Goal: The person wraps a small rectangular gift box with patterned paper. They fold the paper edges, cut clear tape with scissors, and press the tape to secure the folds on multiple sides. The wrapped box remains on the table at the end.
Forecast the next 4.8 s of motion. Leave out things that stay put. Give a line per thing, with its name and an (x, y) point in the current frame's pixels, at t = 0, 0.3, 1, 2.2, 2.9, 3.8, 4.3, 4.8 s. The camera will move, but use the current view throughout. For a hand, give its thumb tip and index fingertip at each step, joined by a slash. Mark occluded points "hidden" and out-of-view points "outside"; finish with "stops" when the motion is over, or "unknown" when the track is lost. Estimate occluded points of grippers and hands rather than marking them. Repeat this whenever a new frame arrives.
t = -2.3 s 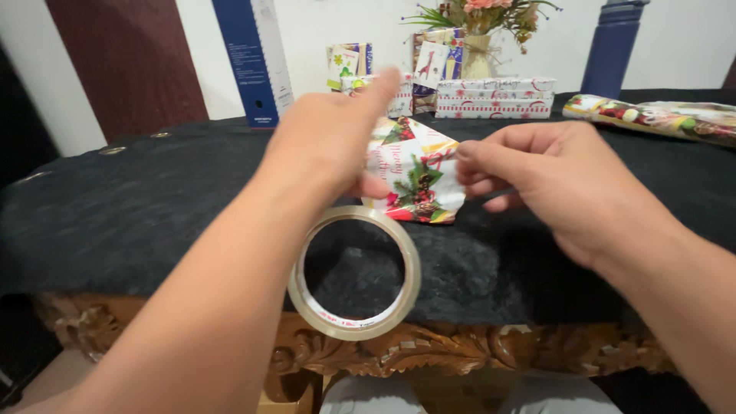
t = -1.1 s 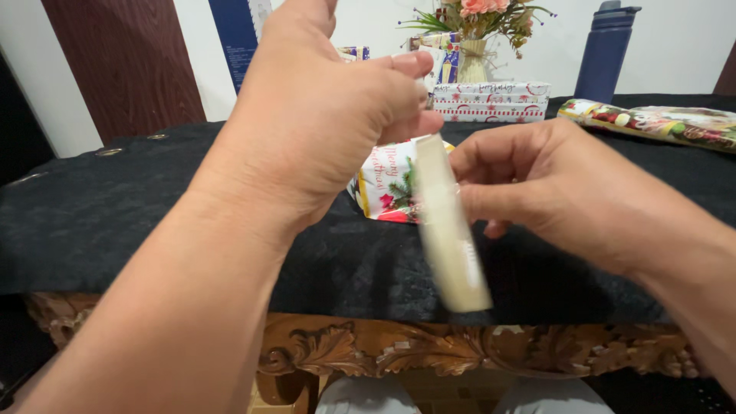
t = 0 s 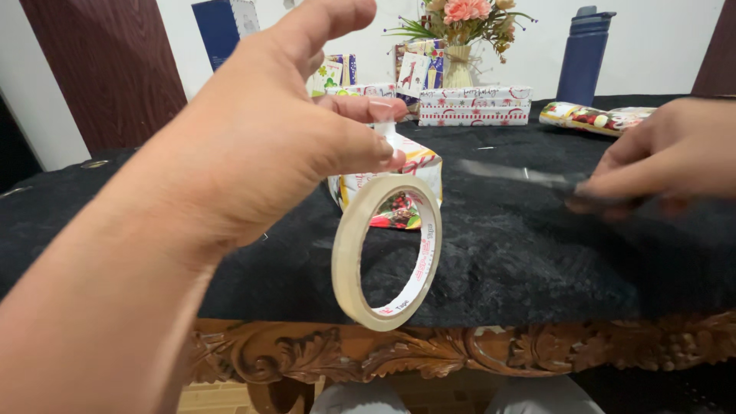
roll of clear tape: (386, 252) (363, 257) (375, 274) (417, 321) (345, 295) (343, 283) (338, 276) (343, 272)
black-handled scissors: (558, 186) (582, 176) (572, 179) hidden hidden (587, 199) stops
gift box in Christmas-patterned paper: (385, 175) (385, 175) (385, 175) (385, 175) (372, 171) (373, 168) (371, 166) (404, 188)
left hand: (384, 145)/(375, 14) (366, 148)/(362, 14) (387, 170)/(400, 18) (419, 199)/(382, 72) (396, 222)/(362, 166) (405, 199)/(358, 160) (401, 201)/(354, 161) (327, 4)/(353, 49)
right hand: (585, 189)/(608, 192) (647, 204)/(630, 220) (624, 210)/(611, 210) (443, 142)/(433, 153) (417, 187)/(421, 198) (419, 191)/(431, 188) (434, 186)/(469, 187) (399, 165)/(389, 181)

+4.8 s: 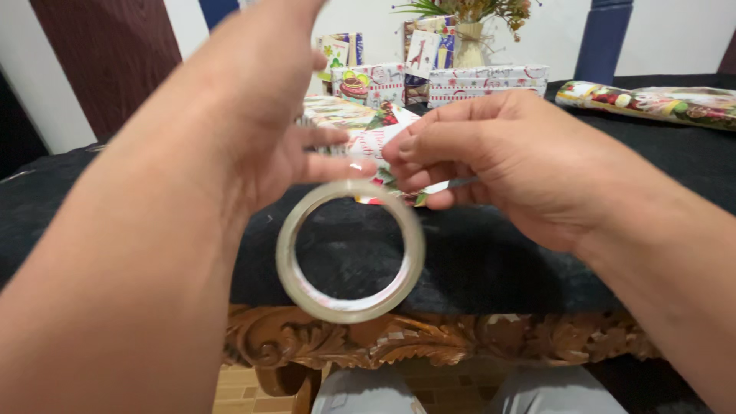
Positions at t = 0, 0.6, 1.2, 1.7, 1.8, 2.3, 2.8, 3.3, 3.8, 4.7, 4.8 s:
roll of clear tape: (351, 252) (441, 192) (437, 170) (413, 177) (415, 174) (447, 158) (435, 186) (417, 246) (410, 259) (429, 309) (434, 313)
black-handled scissors: (607, 177) (607, 177) (607, 177) (607, 177) (607, 177) (585, 174) (569, 173) (618, 131) (584, 163) (563, 168) (563, 168)
left hand: outside/(361, 18) outside/(381, 15) (430, 36)/(440, 36) (407, 45)/(414, 57) (405, 41)/(412, 48) outside/(380, 17) (384, 5)/(404, 15) (416, 118)/(418, 98) (415, 139)/(420, 118) (334, 46)/(386, 85) (334, 53)/(397, 78)
right hand: (409, 140)/(398, 158) (439, 64)/(428, 71) (490, 39)/(455, 42) (469, 118)/(436, 79) (449, 141)/(430, 115) (446, 176)/(450, 184) (570, 180)/(629, 170) (608, 122)/(627, 166) (676, 141)/(648, 234) (525, 147)/(538, 146) (496, 104)/(492, 126)

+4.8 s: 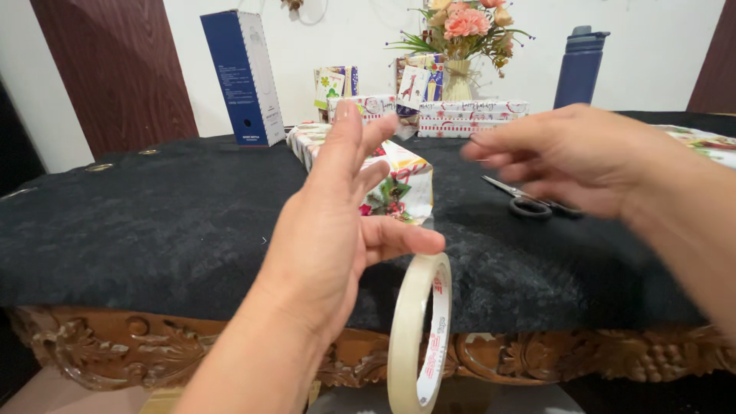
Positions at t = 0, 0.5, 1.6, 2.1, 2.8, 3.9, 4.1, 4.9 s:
roll of clear tape: (420, 334) (392, 353) (329, 279) (326, 275) (310, 284) (286, 306) (345, 330) (346, 345)
gift box in Christmas-patterned paper: (374, 170) (374, 170) (377, 176) (375, 174) (384, 177) (405, 157) (413, 167) (400, 182)
left hand: (337, 107)/(390, 122) (378, 144)/(393, 144) (399, 217)/(355, 177) (393, 214)/(358, 173) (372, 207)/(359, 174) (368, 208)/(342, 129) (417, 245)/(407, 197) (414, 249)/(402, 226)
right hand: (478, 144)/(476, 163) (441, 149)/(446, 158) (415, 205)/(417, 207) (414, 208)/(426, 203) (438, 201)/(438, 173) (461, 198)/(469, 182) (457, 224)/(457, 209) (439, 237)/(444, 225)

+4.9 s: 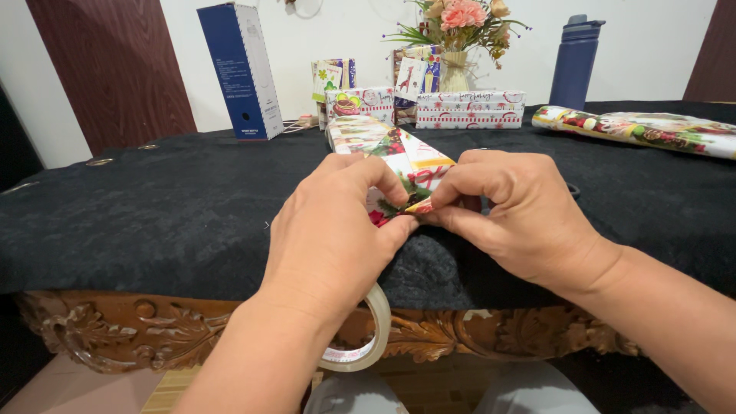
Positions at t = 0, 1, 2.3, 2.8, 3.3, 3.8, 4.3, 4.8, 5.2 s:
roll of clear tape: (342, 322) (310, 299) (312, 266) (312, 267) (309, 274) (350, 291) stops
left hand: (406, 230)/(394, 208) (390, 216)/(355, 105) (407, 185)/(357, 117) (400, 188)/(358, 118) (407, 205)/(359, 107) (396, 181)/(385, 181) (402, 200)/(388, 194) (390, 188)/(384, 197) (384, 191)/(379, 205)
right hand: (430, 218)/(434, 206) (421, 202)/(439, 147) (413, 172)/(414, 159) (415, 173)/(420, 168) (417, 176)/(418, 175) (415, 172)/(414, 167) (415, 188)/(417, 166) (410, 196)/(407, 179) (405, 201)/(397, 178)

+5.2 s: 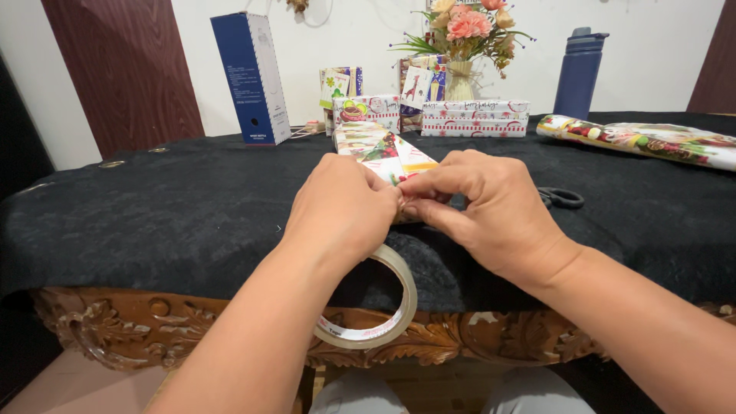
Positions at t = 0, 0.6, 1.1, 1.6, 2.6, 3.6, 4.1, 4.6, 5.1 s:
roll of clear tape: (360, 294) (334, 289) (331, 282) (324, 275) (324, 276) (323, 279) (323, 277) (287, 279) (313, 319)
gift box in Christmas-patterned paper: (388, 167) (393, 168) (396, 170) (390, 169) (395, 167) (395, 168) (396, 167) (399, 167) (408, 183)
left hand: (391, 197)/(386, 211) (398, 208)/(391, 198) (405, 206)/(368, 158) (407, 194)/(374, 171) (409, 192)/(374, 166) (407, 193)/(372, 170) (405, 199)/(373, 168) (381, 228)/(374, 165) (403, 235)/(383, 178)
right hand: (412, 208)/(404, 185) (417, 204)/(417, 189) (421, 200)/(424, 187) (427, 182)/(445, 164) (437, 192)/(436, 170) (438, 202)/(431, 173) (417, 191)/(435, 174) (423, 190)/(440, 173) (441, 209)/(453, 189)

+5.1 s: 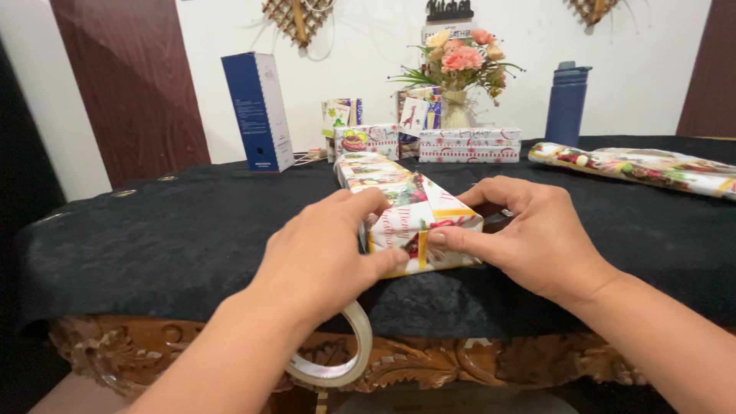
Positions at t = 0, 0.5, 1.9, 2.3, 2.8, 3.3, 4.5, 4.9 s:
roll of clear tape: (322, 339) (329, 337) (333, 326) (338, 326) (431, 309) (426, 385) (494, 365) (487, 343)
left hand: (404, 260)/(385, 206) (413, 252)/(386, 209) (426, 252)/(384, 205) (421, 235)/(384, 202) (370, 140)/(389, 156) (388, 222)/(417, 223) (476, 266)/(476, 266) (456, 219)/(463, 224)
right hand: (439, 234)/(450, 216) (436, 230)/(455, 221) (451, 239)/(458, 217) (439, 234)/(459, 215) (444, 231)/(449, 175) (458, 200)/(459, 186) (513, 231)/(487, 225) (490, 264)/(473, 236)

